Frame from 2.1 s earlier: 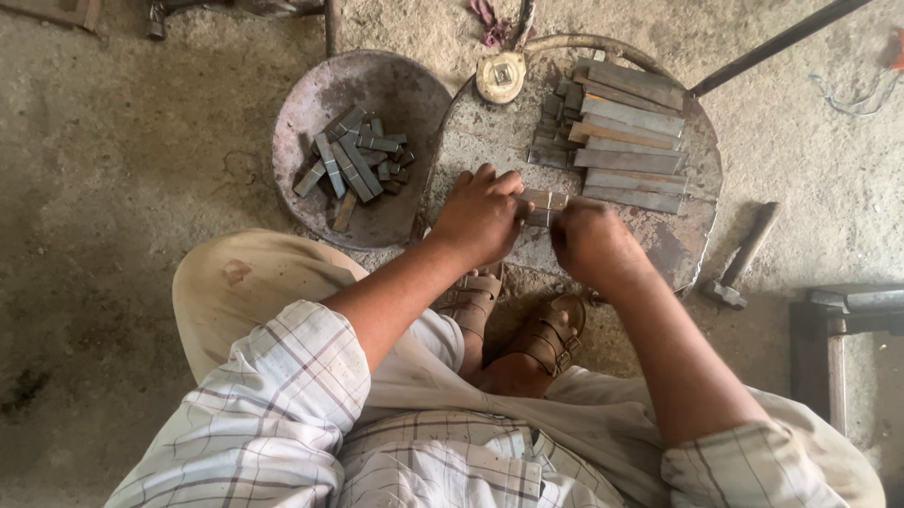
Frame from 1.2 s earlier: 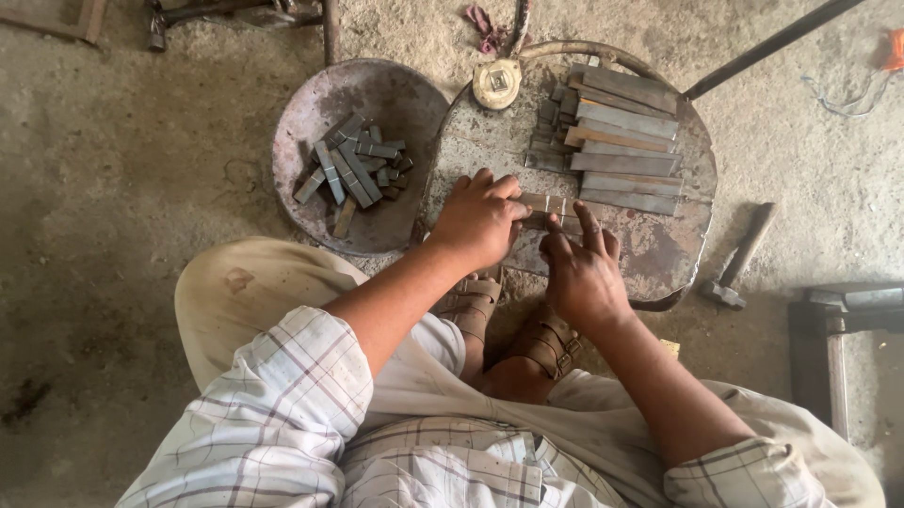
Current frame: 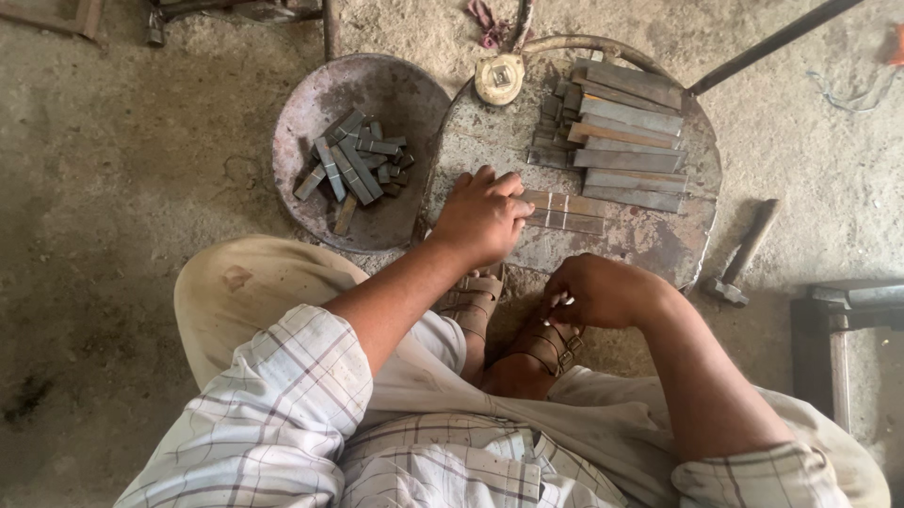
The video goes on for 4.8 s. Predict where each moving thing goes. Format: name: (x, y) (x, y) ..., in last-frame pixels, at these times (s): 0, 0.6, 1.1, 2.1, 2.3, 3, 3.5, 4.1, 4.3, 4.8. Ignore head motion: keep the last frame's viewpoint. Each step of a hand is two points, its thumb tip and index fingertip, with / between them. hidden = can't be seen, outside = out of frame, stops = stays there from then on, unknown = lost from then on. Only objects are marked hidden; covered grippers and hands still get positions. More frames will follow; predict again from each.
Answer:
small white chalk piece: (564, 301) (613, 216) (617, 215) (675, 168) (667, 167) (616, 210) (617, 201) (613, 199) hidden hidden
grey metal strip: (627, 161) (627, 161) (627, 161) (619, 163) (614, 161) (549, 219) (553, 215) (552, 216) (549, 215) (542, 215)
left hand: (520, 221)/(521, 214) (518, 224)/(521, 206) (519, 226)/(521, 212) (542, 213)/(542, 155) (539, 210)/(555, 158) (505, 232)/(509, 200) (520, 226)/(515, 206) (520, 225)/(513, 207) (520, 223)/(514, 208) (520, 224)/(509, 217)
right hand: (552, 316)/(542, 301) (610, 215)/(608, 211) (618, 215)/(613, 212) (682, 178)/(677, 172) (667, 170)/(666, 160) (620, 215)/(612, 209) (622, 205)/(614, 202) (619, 208)/(616, 204) (577, 219)/(576, 211) (564, 221)/(566, 215)

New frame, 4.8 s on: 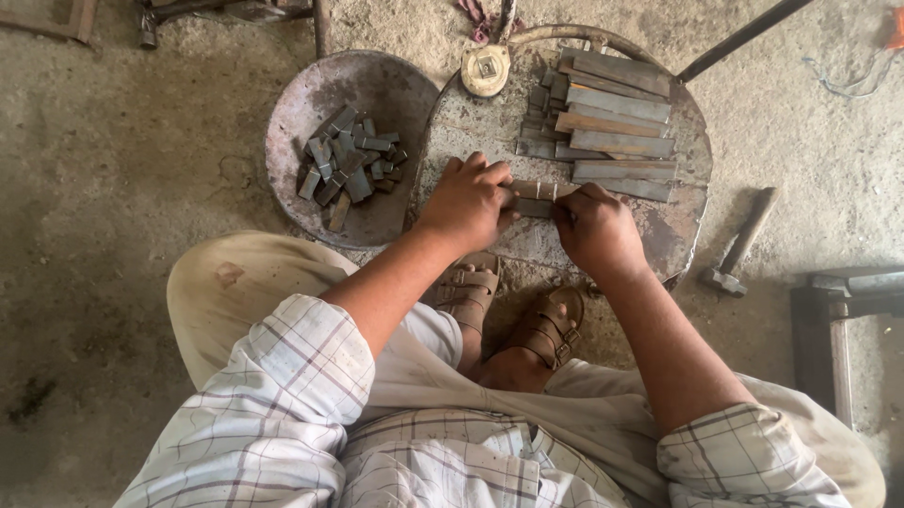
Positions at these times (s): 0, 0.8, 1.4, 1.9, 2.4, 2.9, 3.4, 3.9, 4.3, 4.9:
small white chalk piece: hidden hidden hidden hidden hidden (611, 205) (640, 182) (672, 157) (654, 167) (605, 198)
grey metal strip: (535, 207) (528, 206) (545, 210) (531, 208) (548, 210) (547, 210) (455, 138) hidden hidden hidden
grey metal strip: (623, 171) (623, 171) (623, 171) (623, 171) (623, 171) (623, 171) (616, 176) (617, 175) (600, 164) (536, 209)
left hand: (514, 217)/(503, 210) (510, 218)/(500, 206) (516, 218)/(509, 206) (514, 217)/(505, 208) (517, 217)/(511, 206) (517, 216)/(510, 205) (420, 156)/(416, 153) (542, 198)/(542, 140) (543, 203)/(536, 174) (510, 224)/(512, 181)
right hand: (558, 213)/(560, 207) (545, 208)/(546, 199) (562, 260)/(562, 258) (545, 210)/(546, 202) (545, 258)/(543, 258) (600, 210)/(603, 204) (669, 176)/(661, 169) (671, 163)/(671, 157) (658, 180)/(656, 175) (611, 204)/(608, 197)

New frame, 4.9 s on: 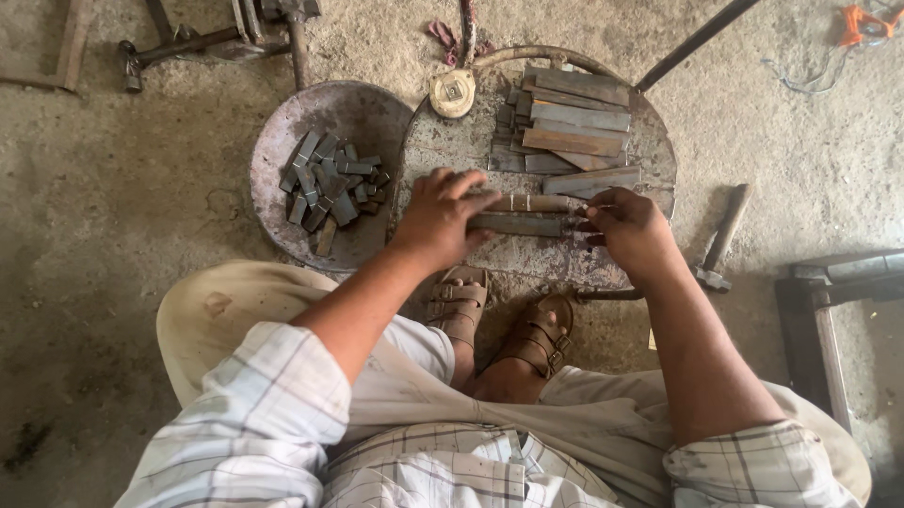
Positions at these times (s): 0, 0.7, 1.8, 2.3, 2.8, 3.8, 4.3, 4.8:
grey metal strip: (517, 224) (523, 219) (516, 218) (515, 217) (531, 219) (461, 182) (321, 149) (321, 149)
narrow grey metal strip: (590, 181) (590, 181) (590, 181) (590, 181) (590, 181) (590, 181) (593, 182) (562, 187)
left hand: (495, 240)/(495, 197) (498, 230)/(492, 214) (500, 230)/(496, 215) (501, 233)/(494, 215) (503, 227)/(499, 209) (435, 175)/(429, 174) (512, 209)/(508, 179) (514, 214)/(520, 178)
right hand: (592, 214)/(589, 208) (584, 207)/(578, 204) (539, 244)/(537, 247) (529, 212)/(526, 203) (532, 287)/(527, 287) (637, 174)/(637, 162) (648, 179)/(653, 164) (619, 189)/(613, 178)

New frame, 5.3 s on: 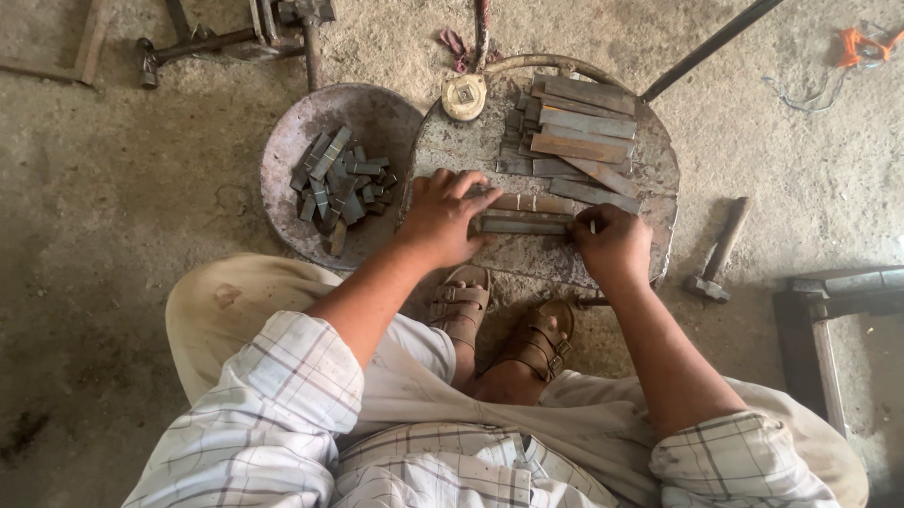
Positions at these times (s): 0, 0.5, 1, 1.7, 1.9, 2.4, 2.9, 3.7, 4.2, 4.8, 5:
left hand: (487, 241)/(498, 194) (493, 229)/(491, 220) stops
right hand: (575, 225)/(584, 220) (590, 217)/(578, 208) (590, 218)/(578, 211) (573, 220)/(575, 213) (561, 217)/(563, 210) (550, 222)/(544, 215) (537, 241)/(530, 235) (539, 285)/(531, 280) (540, 220)/(532, 209) (533, 223)/(530, 216) (532, 223)/(528, 218)

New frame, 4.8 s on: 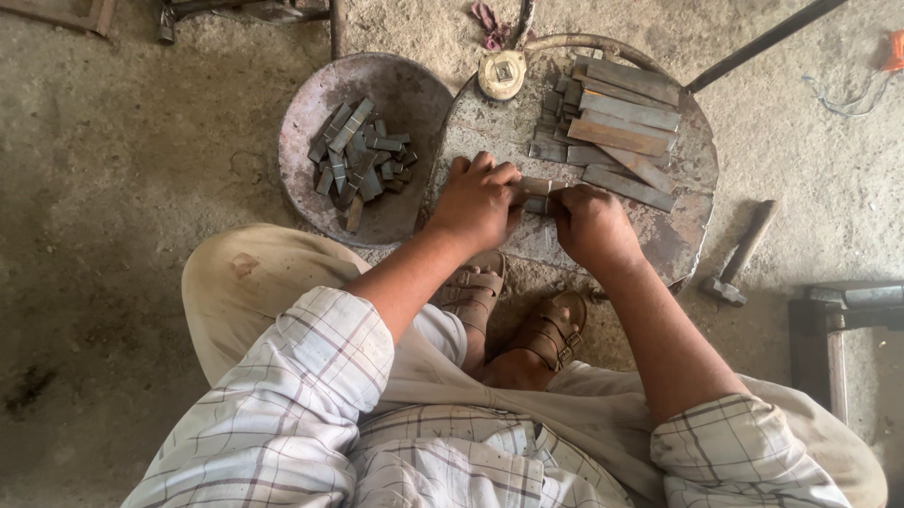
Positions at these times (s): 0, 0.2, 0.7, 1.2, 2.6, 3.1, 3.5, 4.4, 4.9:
small white chalk piece: hidden hidden hidden hidden hidden (652, 159) (636, 183) (613, 193) hidden
narrow grey metal strip: (537, 205) (538, 206) (548, 206) (545, 205) (387, 151) (289, 146) stops
rusty brown metal strip: (617, 137) (617, 137) (617, 137) (617, 137) (617, 137) (612, 141) (564, 195) (552, 203) (550, 203)
left hand: (519, 215)/(514, 204) (520, 213)/(512, 205) (519, 212)/(512, 206) (521, 213)/(514, 204) (374, 136)/(363, 121) (551, 195)/(551, 131) (505, 218)/(500, 217) (510, 213)/(515, 184) (511, 211)/(512, 200)
right hand: (557, 209)/(555, 201) (556, 209)/(552, 204) (580, 205)/(576, 198) (576, 208)/(570, 198) (708, 172)/(698, 162) (667, 166)/(660, 158) (644, 189)/(628, 186) (619, 198)/(609, 194) (585, 202)/(583, 195)

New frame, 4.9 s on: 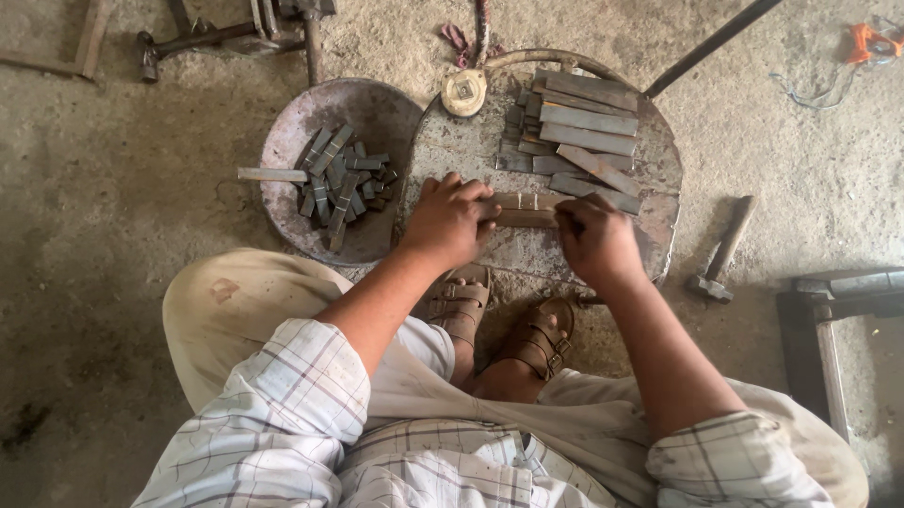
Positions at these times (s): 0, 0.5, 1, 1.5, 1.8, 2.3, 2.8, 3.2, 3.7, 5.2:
rusty brown metal strip: (527, 219) (519, 218) (526, 220) (513, 217) (511, 220) (529, 221) (526, 219) (529, 219) (536, 217) (373, 147)
grey metal strip: (596, 193) (596, 193) (596, 193) (596, 193) (596, 193) (596, 193) (596, 193) (596, 193) (596, 193) (629, 183)
left hand: (492, 227)/(492, 217) (489, 233)/(490, 218) (491, 227)/(491, 218) (488, 230)/(490, 217) (486, 229)/(491, 218) (494, 228)/(496, 220) (496, 230)/(494, 218) (497, 226)/(496, 218) (495, 227)/(495, 217) (582, 216)/(558, 187)
right hand: (563, 214)/(561, 208) (542, 224)/(542, 214) (549, 260)/(551, 262) (532, 220)/(531, 210) (527, 224)/(528, 217) (542, 284)/(534, 278) (547, 224)/(550, 216) (549, 234)/(551, 237) (591, 212)/(590, 207) (696, 188)/(689, 178)

